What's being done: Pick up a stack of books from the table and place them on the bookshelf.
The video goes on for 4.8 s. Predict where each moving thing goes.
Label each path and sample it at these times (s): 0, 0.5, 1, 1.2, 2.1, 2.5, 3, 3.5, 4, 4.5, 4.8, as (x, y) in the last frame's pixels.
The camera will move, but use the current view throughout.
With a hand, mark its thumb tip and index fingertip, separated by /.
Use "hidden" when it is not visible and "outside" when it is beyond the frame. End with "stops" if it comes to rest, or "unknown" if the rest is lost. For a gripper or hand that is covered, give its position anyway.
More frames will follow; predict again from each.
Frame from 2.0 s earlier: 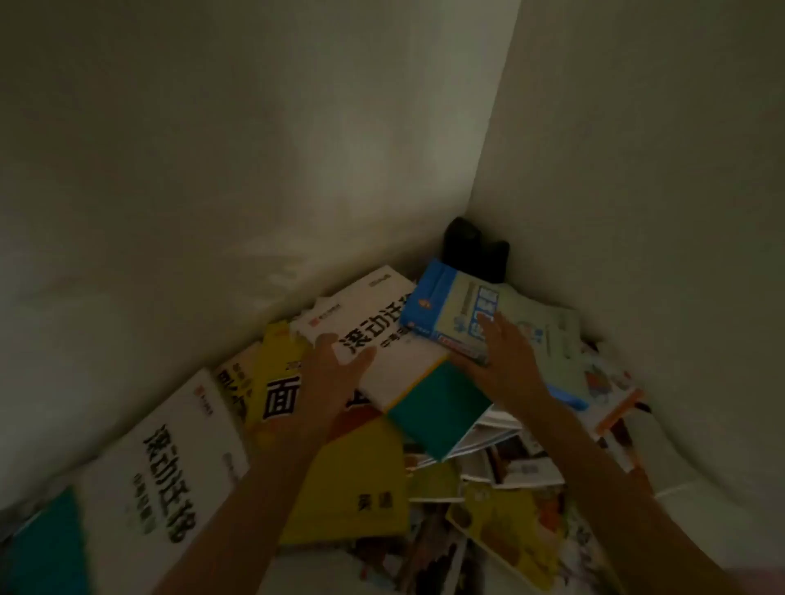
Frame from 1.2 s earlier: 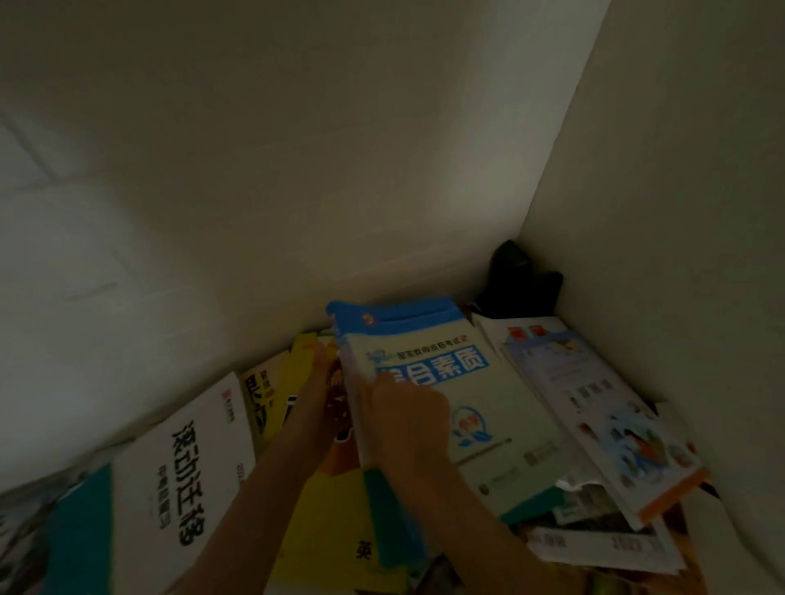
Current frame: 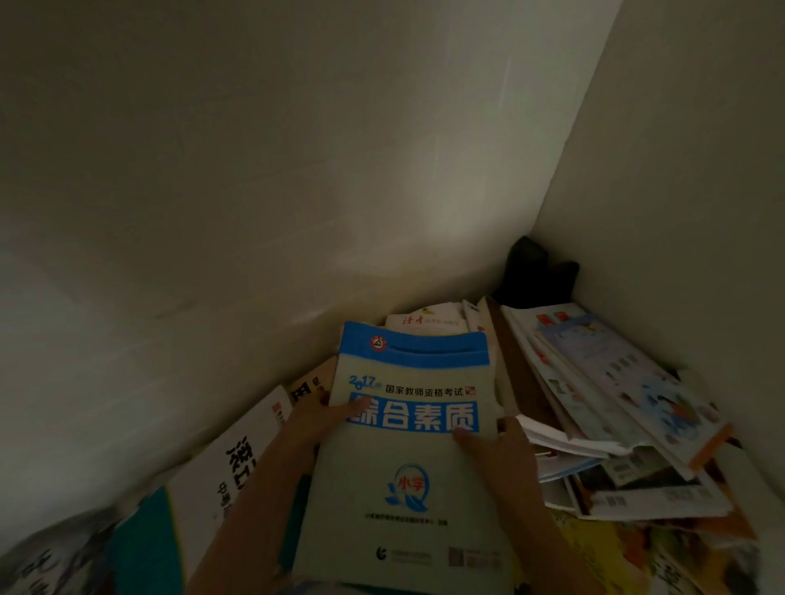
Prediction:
blue and pale green exam book: (411, 454) (466, 356) (469, 320) (468, 314) (435, 426) (416, 470) (416, 470) (416, 470) (416, 470) (416, 470) (357, 353)
white and teal review book: (296, 521) (359, 503) hidden hidden (431, 574) (431, 574) (431, 574) (431, 574) hidden hidden hidden
yellow English workbook: (434, 322) (500, 168) (559, 230) (461, 165) (499, 347) (499, 347) (499, 347) (499, 347) (499, 347) (499, 347) (507, 361)
white and teal history book: (208, 497) (208, 497) (208, 497) (208, 497) (234, 526) (232, 529) (245, 525) (248, 551) (323, 409) (429, 425) (427, 429)
left hand: (372, 394)/(368, 396) (382, 318)/(363, 303) (414, 322)/(398, 295) (401, 305)/(379, 285) (342, 570)/(286, 468) (313, 554)/(301, 519) (257, 480)/(227, 437) (194, 498)/(177, 505) (232, 407)/(239, 423) (379, 394)/(357, 409) (387, 406)/(380, 410)
right hand: (451, 428)/(474, 421) (525, 322)/(519, 309) (505, 332)/(513, 314) (514, 323)/(519, 310) (484, 424)/(525, 401) (415, 474)/(425, 446) (286, 544)/(317, 519) outside/(256, 584) (377, 409)/(386, 400) (469, 374)/(519, 392) (470, 401)/(515, 405)

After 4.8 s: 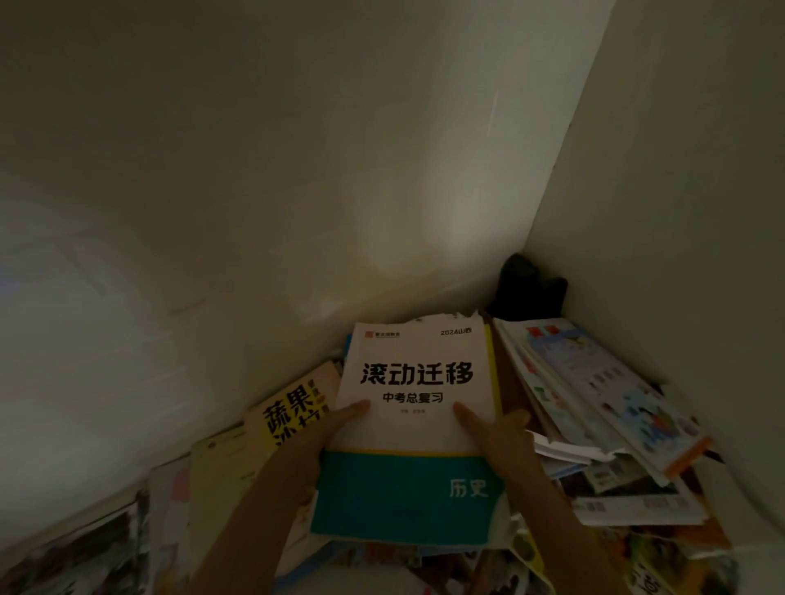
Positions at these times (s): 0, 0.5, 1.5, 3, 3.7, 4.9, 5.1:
blue and pale green exam book: (347, 346) (337, 410) hidden hidden hidden hidden hidden
white and teal history book: (415, 429) (416, 502) (396, 373) hidden hidden hidden hidden
left hand: (377, 404)/(371, 410) (367, 474)/(355, 468) (354, 376)/(321, 354) unknown
right hand: (456, 403)/(499, 410) (464, 470)/(466, 469) (443, 384)/(454, 366) unknown

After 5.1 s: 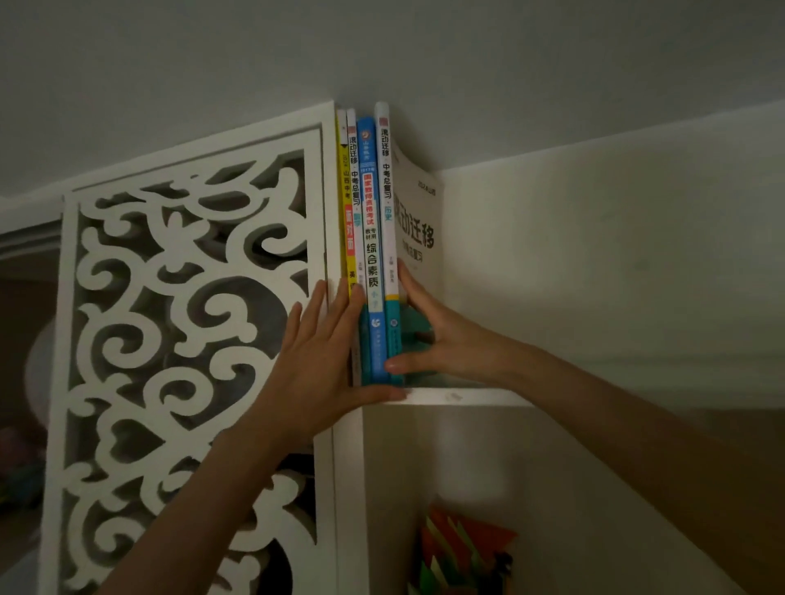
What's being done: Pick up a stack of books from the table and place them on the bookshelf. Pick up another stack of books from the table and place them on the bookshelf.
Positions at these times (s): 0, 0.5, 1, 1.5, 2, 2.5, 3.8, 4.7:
white and teal history book: (400, 245) (397, 241) (529, 390) hidden hidden hidden hidden hidden
left hand: (410, 391)/(360, 272) (377, 367)/(353, 292) outside unknown
right hand: (379, 368)/(392, 257) (384, 346)/(389, 252) outside unknown

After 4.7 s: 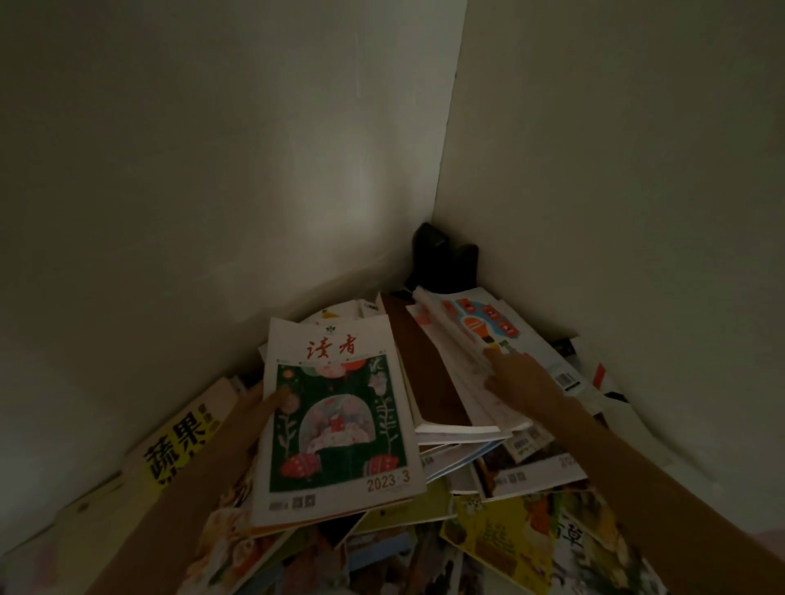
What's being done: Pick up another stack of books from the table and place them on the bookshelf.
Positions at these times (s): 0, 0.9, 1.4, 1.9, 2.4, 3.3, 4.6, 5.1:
white Reader magazine with green cover picture: (337, 420) (264, 442) (215, 365) (204, 288) (157, 410) (171, 498) (161, 473) hidden
red magazines with lightbulb back cover: (497, 343) (385, 420) (296, 439) (236, 379) (243, 421) (280, 385) (229, 565) (102, 498)
left hand: (296, 383)/(300, 383) (272, 396)/(276, 400) (248, 432)/(260, 398) (205, 388)/(171, 337) (141, 392)/(171, 357) (116, 421)/(165, 417) (179, 552)/(206, 517) (50, 541)/(73, 461)
right hand: (484, 372)/(485, 345) (466, 377)/(494, 364) (335, 351)/(363, 326) (279, 386)/(295, 349) (306, 395)/(304, 382) (331, 362)/(329, 346) (283, 499)/(325, 471) (205, 491)/(217, 447)

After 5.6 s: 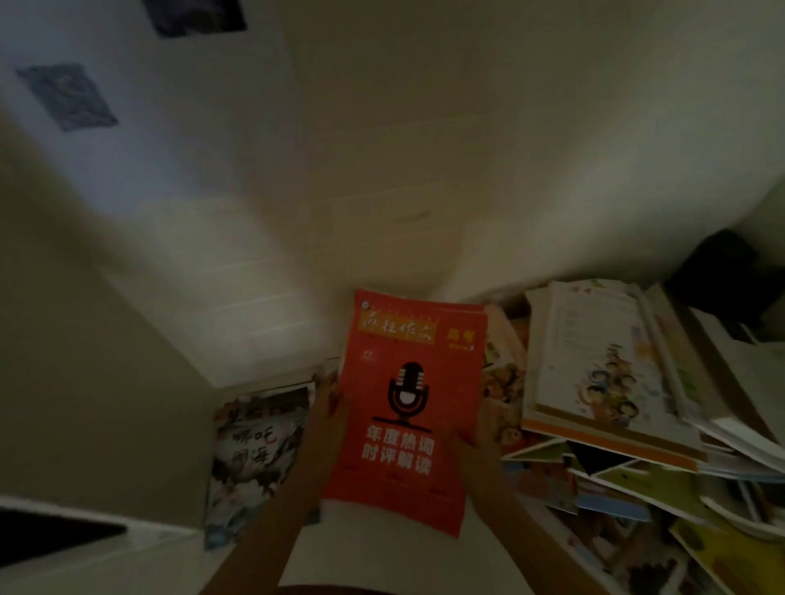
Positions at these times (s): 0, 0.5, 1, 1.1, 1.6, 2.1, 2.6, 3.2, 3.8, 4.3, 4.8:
red magazines with lightbulb back cover: (405, 411) (299, 460) (327, 414) (327, 414) (327, 414) (327, 414) (327, 414) (327, 414) (327, 414) (327, 414) hidden
orange magazine with doctor illustration: hidden hidden hidden hidden (686, 347) (679, 350) outside (625, 380) (590, 390) (486, 407) (292, 478)
brown and white textbook: (730, 374) (730, 374) (730, 374) (730, 374) (730, 374) (750, 379) outside (684, 311) (665, 306) (533, 278) (287, 371)
white magazines with cartoon children: (604, 368) (604, 368) (604, 368) (604, 368) (606, 368) (595, 373) (579, 373) stops
left hand: (354, 384)/(349, 364) (277, 468)/(249, 458) (534, 366)/(521, 357) (553, 371)/(532, 374) (573, 368)/(556, 353) (561, 370)/(553, 366) (642, 311)/(632, 340) (595, 367)/(582, 355) (540, 361)/(535, 386) (446, 389)/(438, 397) (272, 463)/(272, 469)
right hand: (439, 418)/(456, 385) (337, 446)/(336, 435) (629, 395)/(642, 383) (651, 406)/(696, 386) (670, 414)/(694, 395) (715, 423)/(740, 383) outside (685, 358)/(673, 398) (638, 381)/(637, 392) (529, 395)/(535, 381) (320, 453)/(342, 444)

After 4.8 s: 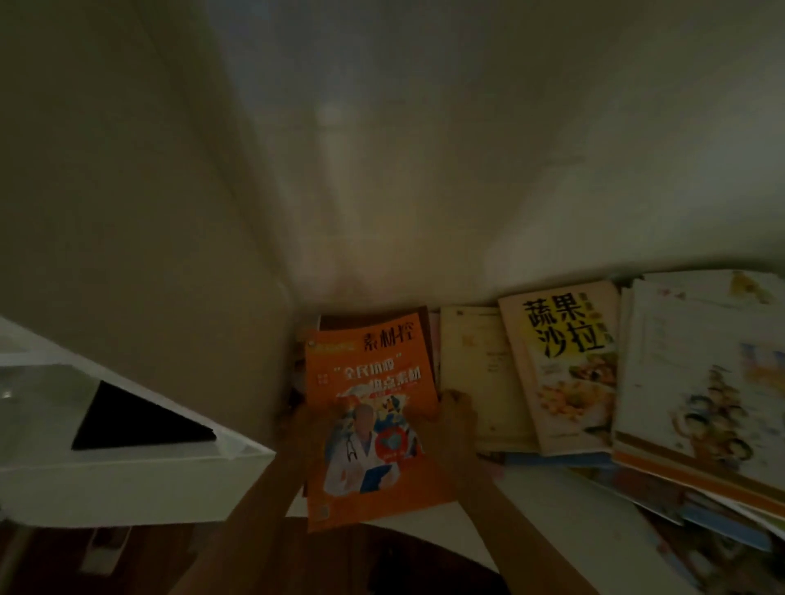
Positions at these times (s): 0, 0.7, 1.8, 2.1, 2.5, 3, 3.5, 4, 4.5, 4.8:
white Reader magazine with green cover picture: hidden hidden (381, 253) (321, 264) hidden hidden hidden hidden hidden hidden
red magazines with lightbulb back cover: hidden hidden (390, 269) (344, 280) (372, 227) outside hidden hidden hidden hidden
orange magazine with doctor illustration: (372, 423) (373, 445) (385, 356) (355, 358) (380, 355) (648, 490) hidden hidden hidden hidden
brown and white textbook: (374, 317) (358, 317) (378, 287) (346, 295) (374, 238) (290, 254) hidden hidden hidden hidden
left hand: (354, 405)/(354, 411) (348, 422)/(352, 422) (336, 369)/(312, 337) (337, 363)/(314, 343) (331, 367)/(310, 348) unknown
right hand: (403, 405)/(422, 400) (410, 393)/(435, 408) (405, 371)/(407, 345) (379, 362)/(379, 349) (412, 358)/(415, 327) outside unknown

